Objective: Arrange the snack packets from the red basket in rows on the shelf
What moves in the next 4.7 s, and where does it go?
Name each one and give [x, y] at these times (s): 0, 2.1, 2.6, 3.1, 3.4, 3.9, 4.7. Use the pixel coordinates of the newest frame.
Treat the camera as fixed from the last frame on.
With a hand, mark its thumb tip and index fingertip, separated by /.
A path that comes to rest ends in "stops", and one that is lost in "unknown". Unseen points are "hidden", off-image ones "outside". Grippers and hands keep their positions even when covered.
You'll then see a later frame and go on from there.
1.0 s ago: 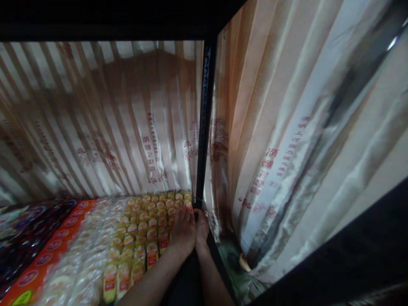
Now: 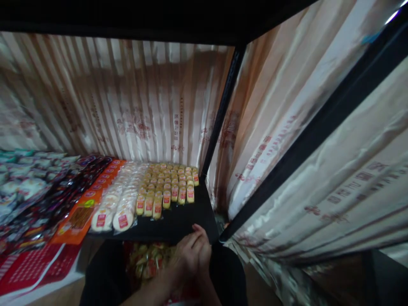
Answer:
yellow snack packet with red label: hidden hidden [168, 266] [175, 256] [177, 239] [193, 218] [203, 194]
right hand: [199, 233]/[191, 227] [169, 266]/[165, 259] [171, 266]/[167, 263] [177, 252]/[175, 247] [183, 239]/[185, 228] [194, 229]/[195, 218] [204, 198]/[206, 192]

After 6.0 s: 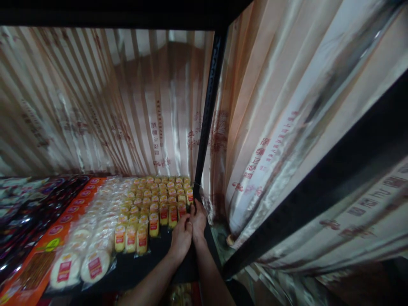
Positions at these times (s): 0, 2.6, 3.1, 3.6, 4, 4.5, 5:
yellow snack packet with red label: hidden hidden [164, 303] [167, 299] [173, 280] [190, 237] [197, 215]
right hand: [195, 206]/[194, 200] [153, 301]/[153, 299] outside/[166, 305] outside outside/[175, 288] [191, 259]/[193, 242] [197, 225]/[201, 216]

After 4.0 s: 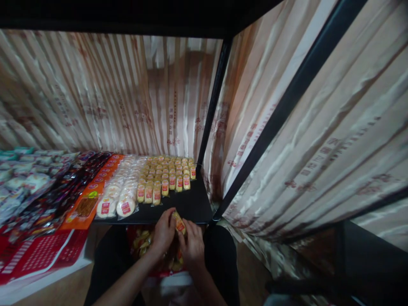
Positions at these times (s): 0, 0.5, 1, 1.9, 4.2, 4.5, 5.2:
yellow snack packet with red label: [179, 224] [193, 198] [199, 185] [194, 177] stops
left hand: [172, 217]/[175, 210] [192, 197]/[192, 190] [194, 190]/[197, 184] [190, 190]/[194, 183] unknown
right hand: [181, 231]/[182, 221] [193, 207]/[195, 199] [199, 189]/[202, 185] [195, 183]/[197, 177] unknown

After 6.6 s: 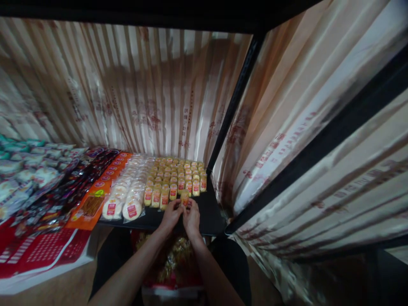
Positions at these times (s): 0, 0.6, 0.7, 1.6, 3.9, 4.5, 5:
yellow snack packet with red label: [185, 199] [181, 192] stops
yellow snack packet with red label: hidden hidden hidden hidden [161, 253] [172, 251] [176, 241]
left hand: [182, 209]/[182, 202] [183, 200]/[182, 195] [184, 200]/[183, 195] [184, 205]/[185, 198] [160, 244]/[160, 244] [164, 245]/[164, 240] [169, 240]/[171, 231]

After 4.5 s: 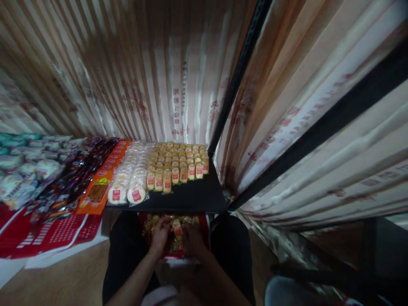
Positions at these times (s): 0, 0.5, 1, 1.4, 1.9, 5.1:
yellow snack packet with red label: [178, 229] [181, 220] [181, 189] [177, 181] stops
left hand: [170, 223]/[170, 220] [174, 219]/[175, 212] [176, 203]/[178, 193] [175, 195]/[177, 187] [174, 195]/[177, 188] [175, 236]/[172, 230]
right hand: [184, 232]/[179, 230] [186, 225]/[183, 221] [184, 194]/[181, 191] [182, 186]/[180, 182] [180, 187]/[180, 182] [178, 225]/[176, 228]

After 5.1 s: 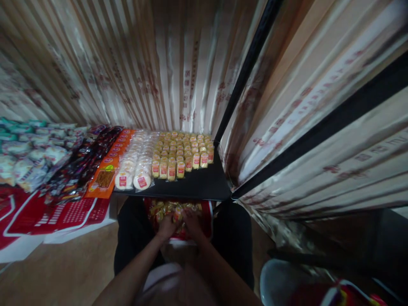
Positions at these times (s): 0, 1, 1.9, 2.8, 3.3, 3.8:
yellow snack packet with red label: [178, 216] [194, 180] [189, 170] stops
left hand: [179, 220]/[177, 216] [190, 190]/[191, 181] [188, 188]/[191, 177] [187, 198]/[194, 193] unknown
right hand: [183, 211]/[181, 213] [197, 182]/[198, 176] [193, 175]/[192, 171] [196, 186]/[193, 182] [195, 216]/[191, 214] [192, 217]/[189, 214]

